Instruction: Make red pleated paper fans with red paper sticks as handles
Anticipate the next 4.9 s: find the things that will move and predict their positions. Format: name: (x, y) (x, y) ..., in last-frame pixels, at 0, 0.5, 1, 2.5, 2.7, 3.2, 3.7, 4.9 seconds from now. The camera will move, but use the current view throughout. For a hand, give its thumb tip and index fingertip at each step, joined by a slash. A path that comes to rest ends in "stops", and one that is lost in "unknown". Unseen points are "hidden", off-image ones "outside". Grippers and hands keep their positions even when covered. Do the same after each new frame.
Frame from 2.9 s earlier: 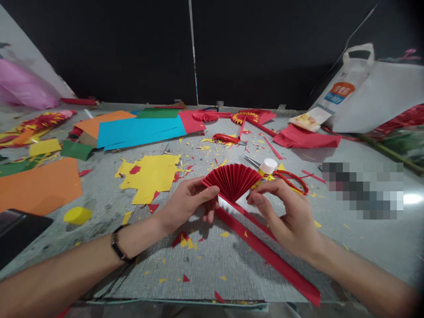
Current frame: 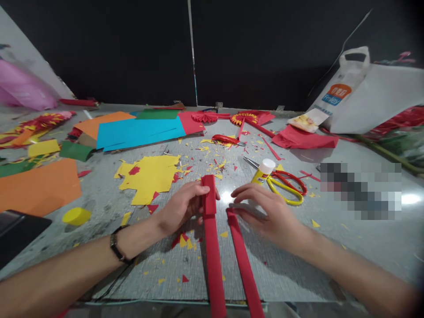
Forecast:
red pleated paper fan with stick handle: (209, 211) (201, 209) (199, 207) (203, 211) (205, 214) (205, 214) (201, 215) (200, 219)
yellow glue stick: (260, 175) (260, 175) (246, 198) (251, 200) (250, 201) (247, 206) (242, 216) (238, 227)
left hand: (211, 187)/(218, 200) (210, 184)/(214, 204) (217, 182)/(212, 207) (220, 191)/(221, 202) (221, 194)/(217, 213) (219, 193)/(215, 216) (217, 189)/(212, 209) (218, 192)/(210, 209)
right hand: (238, 207)/(234, 208) (276, 166)/(275, 155) (239, 204)/(237, 194) (243, 204)/(244, 195) (241, 205)/(242, 196) (237, 210)/(240, 203) (234, 221)/(235, 211) (232, 233)/(228, 220)

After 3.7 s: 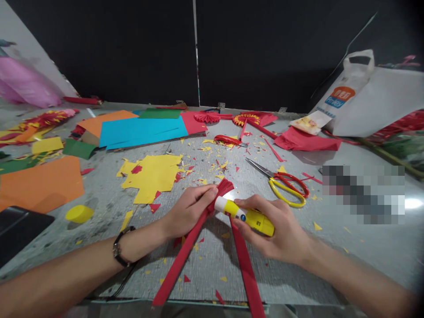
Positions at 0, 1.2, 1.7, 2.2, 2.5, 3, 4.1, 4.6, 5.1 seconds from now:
red pleated paper fan with stick handle: (204, 215) (203, 219) (205, 216) (206, 212) (206, 214) (204, 218) (217, 196) (215, 192) (213, 189)
yellow glue stick: (245, 216) (241, 227) (247, 213) (253, 202) (247, 212) (241, 227) (252, 204) (247, 215) (249, 211)
left hand: (220, 190)/(214, 209) (220, 193)/(212, 210) (220, 191)/(214, 212) (220, 190)/(213, 212) (219, 190)/(213, 211) (221, 192)/(213, 210) (217, 183)/(222, 186) (216, 178)/(216, 188) (214, 175)/(215, 187)
right hand: (237, 221)/(238, 212) (234, 234)/(231, 220) (239, 217)/(237, 206) (246, 203)/(246, 195) (240, 216)/(237, 204) (235, 233)/(230, 221) (265, 228)/(247, 228) (257, 218)/(238, 211) (245, 211)/(234, 204)

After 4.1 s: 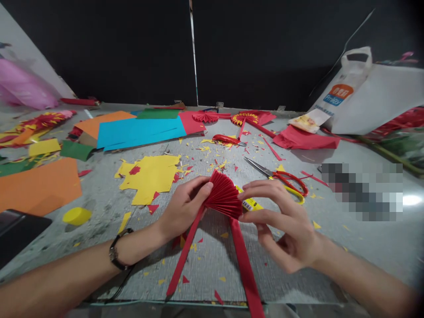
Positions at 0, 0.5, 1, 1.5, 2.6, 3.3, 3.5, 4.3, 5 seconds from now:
red pleated paper fan with stick handle: (215, 196) (213, 192) (211, 189) (215, 190) (214, 187) (214, 191) (212, 199) (208, 207) (201, 186)
yellow glue stick: (250, 204) (245, 215) (247, 211) (250, 212) (247, 203) (247, 203) (246, 207) (244, 209) (246, 183)
left hand: (215, 183)/(220, 186) (213, 178)/(215, 188) (212, 175)/(213, 187) (227, 197)/(223, 182) (224, 191)/(220, 185) (227, 197)/(225, 195) (224, 192)/(224, 197) (225, 195)/(228, 194) (221, 197)/(214, 196)
right hand: (263, 227)/(245, 228) (255, 217)/(236, 211) (243, 211)/(232, 204) (242, 211)/(231, 203) (245, 202)/(240, 195) (244, 204)/(237, 188) (242, 212)/(232, 195) (230, 228)/(217, 205) (251, 186)/(247, 176)

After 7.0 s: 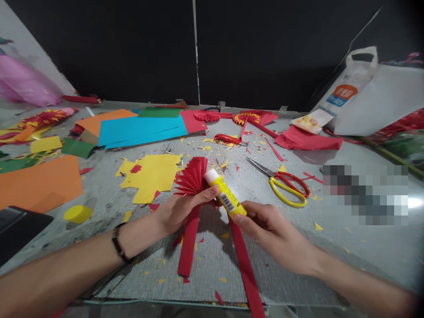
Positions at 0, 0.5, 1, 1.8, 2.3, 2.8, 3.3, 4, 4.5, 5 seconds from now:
red pleated paper fan with stick handle: hidden (190, 195) (195, 194) (202, 192) (206, 195) (205, 214) stops
yellow glue stick: (226, 195) (227, 215) (229, 208) (259, 190) (256, 211) (247, 202) (244, 205) (245, 200) (235, 219) (244, 202)
right hand: (231, 216)/(240, 233) (242, 238)/(233, 255) (241, 229)/(246, 258) (258, 195)/(257, 216) (246, 222)/(247, 213) (239, 209)/(241, 204) (244, 214)/(235, 199) (245, 209)/(238, 193) (241, 226)/(228, 206) (246, 209)/(239, 191)

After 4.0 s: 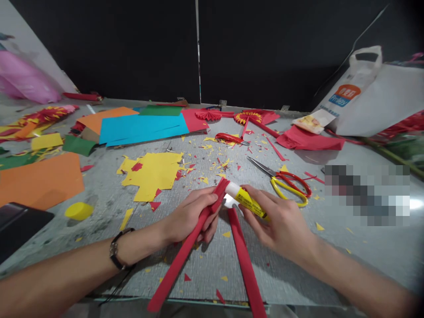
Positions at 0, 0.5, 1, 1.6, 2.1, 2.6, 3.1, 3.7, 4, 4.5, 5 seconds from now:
yellow glue stick: (246, 200) (236, 218) (246, 201) (246, 198) (239, 210) (242, 203) (231, 219) (243, 203) (229, 223) (244, 200) (230, 220)
left hand: (219, 196)/(216, 214) (217, 195)/(218, 211) (219, 196)/(215, 217) (218, 196)/(212, 220) (218, 194)/(215, 214) (217, 194)/(210, 219) (217, 194)/(210, 220) (218, 196)/(208, 223) (218, 195)/(215, 215) (216, 195)/(207, 221) (218, 195)/(214, 215)
right hand: (247, 209)/(240, 192) (242, 225)/(230, 205) (248, 208)/(241, 190) (247, 205)/(242, 188) (244, 217)/(235, 197) (244, 210)/(239, 190) (241, 226)/(228, 204) (244, 210)/(239, 190) (239, 229)/(225, 207) (246, 204)/(242, 184) (241, 226)/(227, 205)

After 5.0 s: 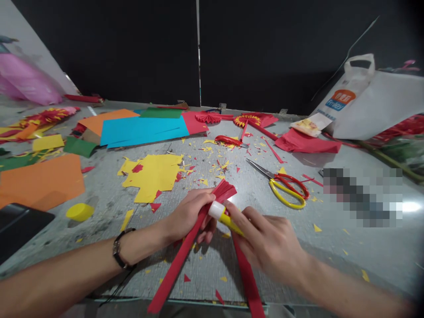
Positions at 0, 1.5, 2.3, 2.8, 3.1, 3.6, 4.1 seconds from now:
red pleated paper fan with stick handle: (202, 215) (202, 215) (203, 211) (203, 210) (203, 208) (207, 201) (215, 194)
yellow glue stick: (229, 221) (227, 223) (239, 207) (268, 171) (260, 174) stops
left hand: (218, 196)/(213, 216) (217, 195)/(215, 217) (215, 194)/(206, 223) (218, 195)/(206, 222) (218, 192)/(207, 224) (216, 186)/(214, 215) (221, 186)/(221, 193)
right hand: (240, 227)/(227, 206) (240, 229)/(224, 208) (245, 213)/(234, 194) (258, 175)/(262, 171) (248, 182)/(252, 175) (254, 182)/(261, 166) (232, 223)/(230, 215)

